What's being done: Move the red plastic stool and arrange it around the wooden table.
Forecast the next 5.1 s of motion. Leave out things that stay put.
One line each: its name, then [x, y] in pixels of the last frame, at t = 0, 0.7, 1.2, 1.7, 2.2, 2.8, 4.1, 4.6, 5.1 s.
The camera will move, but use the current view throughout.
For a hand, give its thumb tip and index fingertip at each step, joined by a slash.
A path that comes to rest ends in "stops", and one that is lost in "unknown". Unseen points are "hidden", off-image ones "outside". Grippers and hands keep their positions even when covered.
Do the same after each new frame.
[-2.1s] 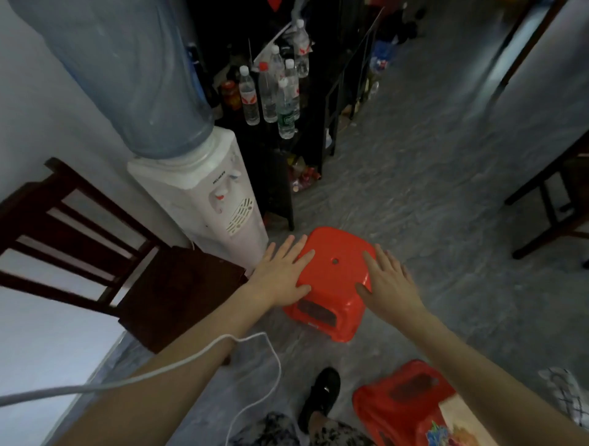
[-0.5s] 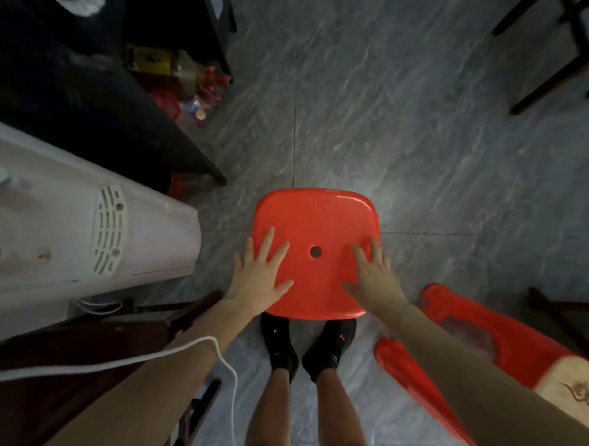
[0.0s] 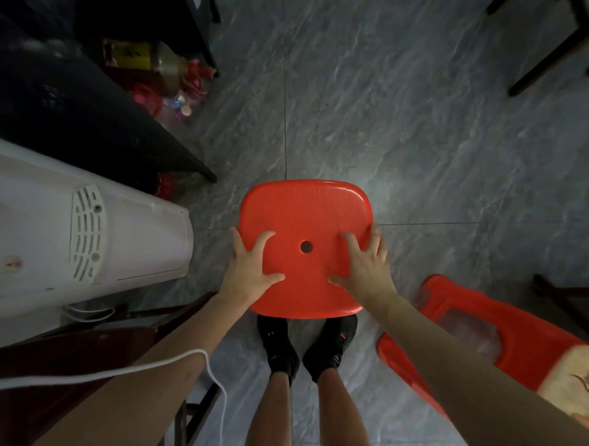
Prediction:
red plastic stool: [306, 248] [314, 248] [420, 213] outside outside outside outside [565, 184] [578, 187]
left hand: [283, 278]/[274, 233] [296, 262]/[289, 224] [491, 199]/[494, 130] unknown
right hand: [329, 280]/[342, 233] [345, 279]/[360, 230] [548, 275]/outside unknown

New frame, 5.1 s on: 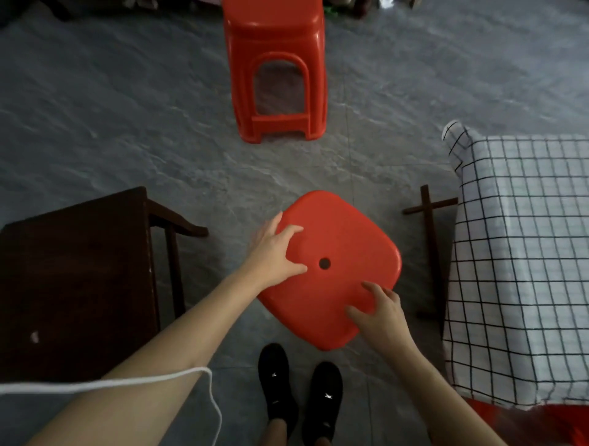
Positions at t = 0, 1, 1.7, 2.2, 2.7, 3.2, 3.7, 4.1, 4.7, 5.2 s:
red plastic stool: [327, 269] [310, 229] stops

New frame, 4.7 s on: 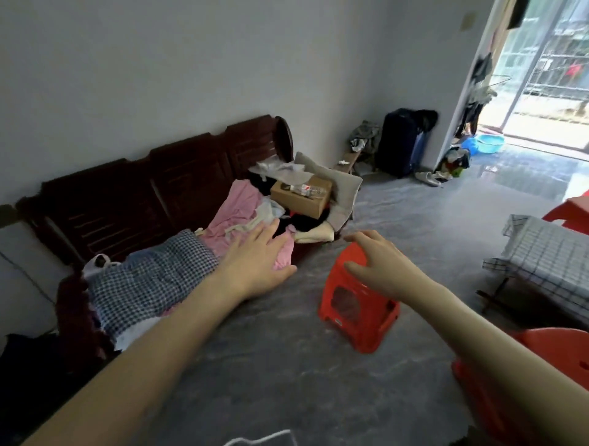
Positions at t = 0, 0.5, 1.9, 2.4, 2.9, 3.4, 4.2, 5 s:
red plastic stool: [361, 303] [361, 303] [361, 303] [361, 303] [363, 289] [370, 284] [441, 194] [463, 150]
left hand: [297, 265]/[289, 227] [346, 205]/[350, 185] [358, 235]/[364, 229] [357, 259]/[361, 242] [354, 263]/[360, 244] [360, 256]/[368, 239] [431, 165]/[435, 153] [458, 124]/[462, 114]
right hand: [347, 265]/[345, 238] [385, 215]/[392, 203] [388, 236]/[398, 235] [380, 267]/[395, 264] [373, 270]/[395, 260] [379, 267]/[403, 255] [450, 176]/[484, 168] [484, 133]/[506, 126]

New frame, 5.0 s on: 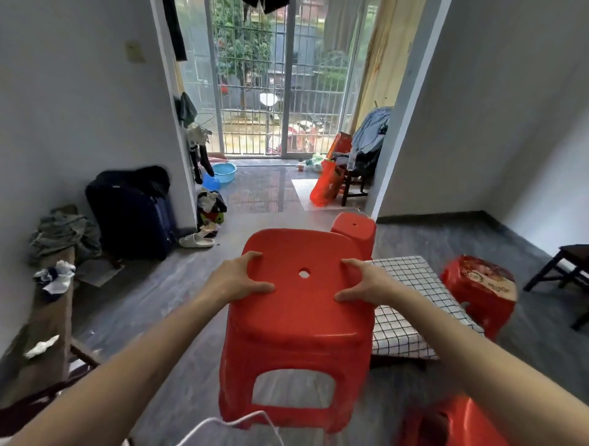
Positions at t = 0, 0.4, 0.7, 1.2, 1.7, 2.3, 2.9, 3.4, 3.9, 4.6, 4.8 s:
red plastic stool: [300, 313] [292, 273] [295, 259] [298, 245] [303, 261] [291, 309] [295, 323] [294, 322] [304, 311] stops
left hand: [275, 287]/[261, 252] [271, 254]/[260, 226] [279, 227]/[273, 208] [284, 217]/[283, 202] [287, 226]/[297, 216] [277, 274]/[290, 264] [280, 288]/[292, 280] [274, 283]/[291, 278] [301, 216]/[315, 203] [261, 137]/[273, 125] [245, 130]/[257, 117]
right hand: [335, 299]/[342, 259] [318, 263]/[326, 233] [320, 240]/[328, 220] [314, 230]/[328, 216] [307, 245]/[329, 239] [297, 293]/[315, 292] [302, 299]/[316, 308] [307, 295]/[321, 300] [327, 217]/[341, 214] [282, 149]/[296, 136] [265, 139]/[279, 127]

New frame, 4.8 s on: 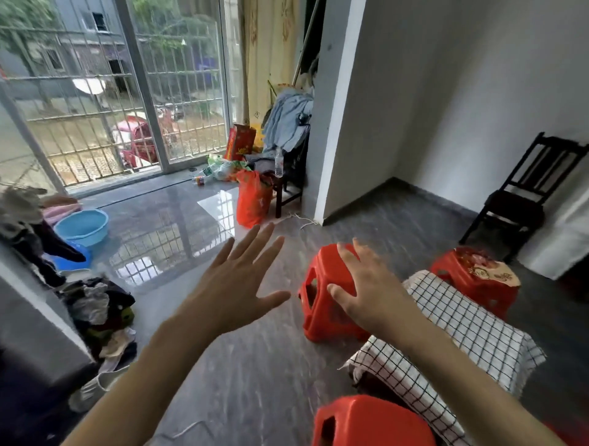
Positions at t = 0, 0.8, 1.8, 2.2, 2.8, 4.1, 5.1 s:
red plastic stool: [327, 290] [327, 290] [327, 290] [327, 290] [327, 290] [327, 290] [341, 292]
left hand: [290, 291]/[281, 229] [257, 217]/[264, 184] [269, 138]/[273, 123] [299, 139]/[307, 127] [362, 158]/[375, 154] [350, 254]/[362, 261] [354, 257]/[376, 261]
right hand: [328, 282]/[339, 236] [291, 212]/[303, 187] [290, 142]/[303, 130] [318, 148]/[335, 139] [374, 174]/[393, 171] [335, 260]/[345, 272] [344, 264]/[350, 274]

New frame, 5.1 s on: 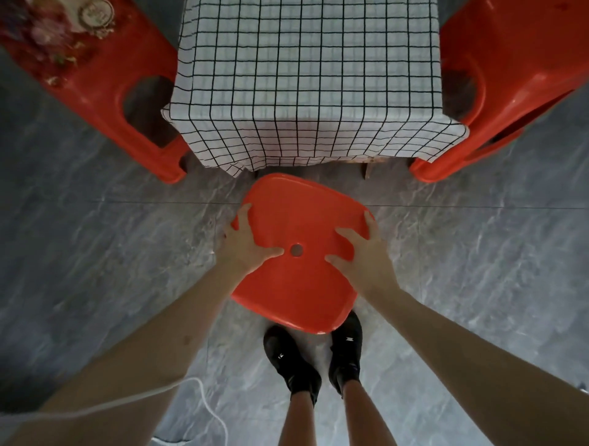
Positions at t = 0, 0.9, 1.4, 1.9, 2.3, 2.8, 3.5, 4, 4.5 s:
red plastic stool: [298, 251] [314, 224] [314, 233] [300, 225] [300, 225] [300, 225] [300, 225] hidden hidden
left hand: [287, 250]/[248, 202] [284, 273]/[249, 215] [279, 287]/[246, 227] [218, 256]/[191, 185] unknown
right hand: [328, 256]/[338, 228] [338, 256]/[358, 203] [339, 274]/[358, 219] [290, 225]/[280, 130] unknown

